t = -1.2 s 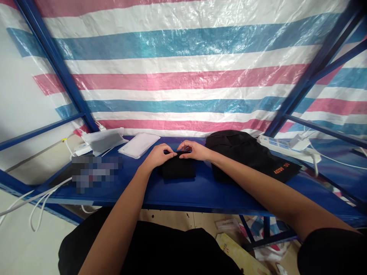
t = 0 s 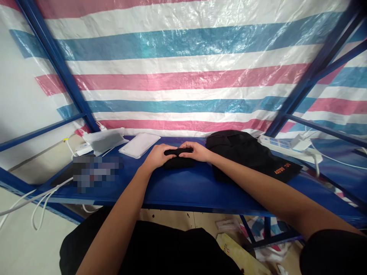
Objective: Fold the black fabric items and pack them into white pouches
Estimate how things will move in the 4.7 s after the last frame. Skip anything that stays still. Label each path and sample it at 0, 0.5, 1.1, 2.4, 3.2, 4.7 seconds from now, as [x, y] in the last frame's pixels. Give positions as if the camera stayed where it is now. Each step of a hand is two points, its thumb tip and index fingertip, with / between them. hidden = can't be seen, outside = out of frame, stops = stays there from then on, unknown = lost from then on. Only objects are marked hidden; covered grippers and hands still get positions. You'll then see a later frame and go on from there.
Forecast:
black fabric garment: [178, 158] [179, 159] [177, 155] [181, 145] [177, 144] [179, 148]
translucent white pouch: [140, 144] [140, 144] [140, 144] [141, 143] [162, 146] [168, 151]
left hand: [175, 156]/[178, 150] [178, 156]/[180, 151] [178, 155]/[178, 152] [152, 143]/[151, 147] [165, 148]/[166, 134] [175, 156]/[175, 138]
right hand: [180, 156]/[180, 150] [181, 158]/[179, 153] [181, 159]/[180, 151] [183, 149]/[184, 140] [180, 150]/[175, 141] [179, 154]/[177, 145]

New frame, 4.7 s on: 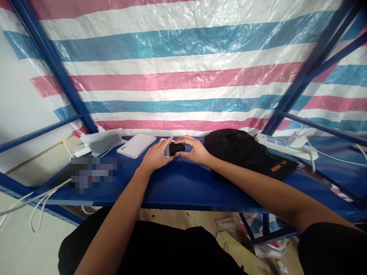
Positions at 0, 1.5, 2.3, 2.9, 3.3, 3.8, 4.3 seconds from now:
black fabric garment: [177, 148] [179, 150] [177, 149] [172, 148] [167, 146] [165, 146] hidden
translucent white pouch: [166, 150] [171, 153] [172, 150] [164, 145] stops
left hand: [174, 156]/[173, 138] [174, 149]/[180, 142] [172, 147]/[177, 139] [173, 151]/[177, 146] [172, 151]/[178, 147] [174, 150]/[177, 146] [175, 147]/[177, 145]
right hand: [177, 154]/[175, 145] [181, 149]/[175, 148] [180, 148]/[185, 145] [180, 149]/[181, 147] [181, 147]/[180, 146] [179, 146]/[180, 145] [178, 146]/[179, 145]

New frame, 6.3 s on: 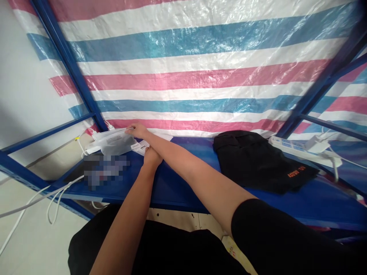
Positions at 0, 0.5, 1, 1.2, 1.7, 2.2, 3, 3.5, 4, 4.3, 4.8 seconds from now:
black fabric garment with orange lettering: [255, 159] [255, 159] [256, 159] [244, 163] [186, 165] [185, 165] [174, 165] [176, 166] [185, 171] [181, 159] [184, 154]
left hand: [163, 149]/[161, 138] [162, 148]/[164, 147] [164, 145]/[164, 141] [176, 143]/[176, 140] [167, 147]/[169, 136] [231, 189]/[232, 180] [157, 170]/[158, 170] [199, 217]/[191, 174] [186, 196]/[197, 193] [182, 151]/[184, 142] [188, 154]/[189, 148]
right hand: [125, 128]/[128, 130] [189, 141]/[188, 135] [219, 147]/[218, 145] [208, 143]/[206, 142] [203, 142]/[202, 143] [204, 146]/[205, 140] [166, 143]/[167, 139] [176, 146]/[171, 141] [186, 135]/[184, 137] [190, 139]/[182, 147] [185, 141]/[186, 145]

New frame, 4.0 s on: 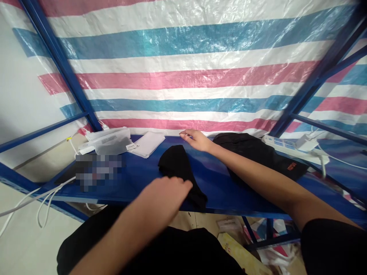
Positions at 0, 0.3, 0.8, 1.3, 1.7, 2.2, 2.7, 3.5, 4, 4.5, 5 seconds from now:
black fabric garment with orange lettering: [179, 170] [175, 158] [179, 154] [177, 155] [179, 157] [182, 169] [180, 135] [181, 149] stops
left hand: [180, 196]/[191, 192] [177, 150]/[179, 142] [184, 154]/[184, 148] [185, 155]/[183, 144] [174, 148]/[176, 148] [178, 161]/[180, 150] [172, 145]/[161, 125] [177, 154]/[180, 152] [174, 151]/[176, 147] [174, 151]/[175, 152] [179, 155]/[181, 151]
right hand: [181, 135]/[179, 136] [185, 139]/[177, 147] [180, 141]/[182, 144] [178, 165]/[173, 143] [182, 146]/[180, 147] [188, 162]/[189, 158] [190, 139]/[187, 136] [186, 156]/[182, 153] [186, 149]/[181, 149] [185, 159]/[180, 154] [185, 151]/[185, 150]

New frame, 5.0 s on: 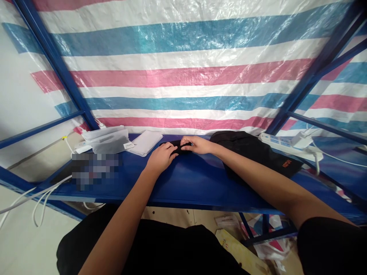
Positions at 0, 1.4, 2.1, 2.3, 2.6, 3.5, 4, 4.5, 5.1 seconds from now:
black fabric garment with orange lettering: [177, 147] [178, 149] [178, 150] [178, 150] [180, 150] [179, 150] [179, 149] [179, 145] [183, 136]
left hand: [176, 153]/[178, 149] [176, 156]/[176, 152] [177, 149]/[176, 150] [176, 148]/[175, 150] [177, 155]/[176, 149] [177, 159]/[177, 146] [178, 157]/[174, 145] [172, 153]/[171, 145] [153, 145]/[153, 145]
right hand: [182, 149]/[181, 148] [180, 147]/[180, 147] [182, 154]/[181, 150] [181, 152]/[179, 151] [179, 147]/[179, 150] [179, 154]/[179, 150] [180, 158]/[173, 145] [180, 152]/[173, 141] [186, 139]/[187, 132]

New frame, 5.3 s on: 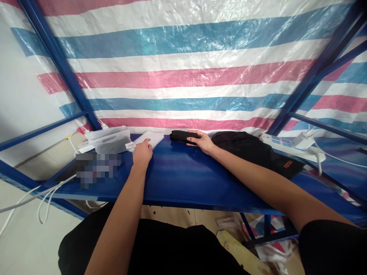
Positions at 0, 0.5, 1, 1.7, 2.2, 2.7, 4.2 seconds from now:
black fabric garment with orange lettering: [184, 137] [184, 136] [184, 137] [173, 139] [170, 141] [170, 141] [173, 145]
translucent white pouch: [147, 141] [148, 139] [149, 138] [153, 141] [157, 141] [158, 142] [165, 149]
left hand: [150, 145]/[151, 140] [150, 144]/[154, 141] [149, 143]/[152, 146] [165, 149]/[162, 137] [167, 149]/[164, 134] [168, 150]/[162, 129] [173, 153]/[172, 141]
right hand: [187, 139]/[188, 133] [188, 139]/[189, 133] [188, 139]/[189, 133] [180, 143]/[175, 137] [182, 146]/[173, 150] [182, 146]/[173, 148] [175, 152]/[170, 143]

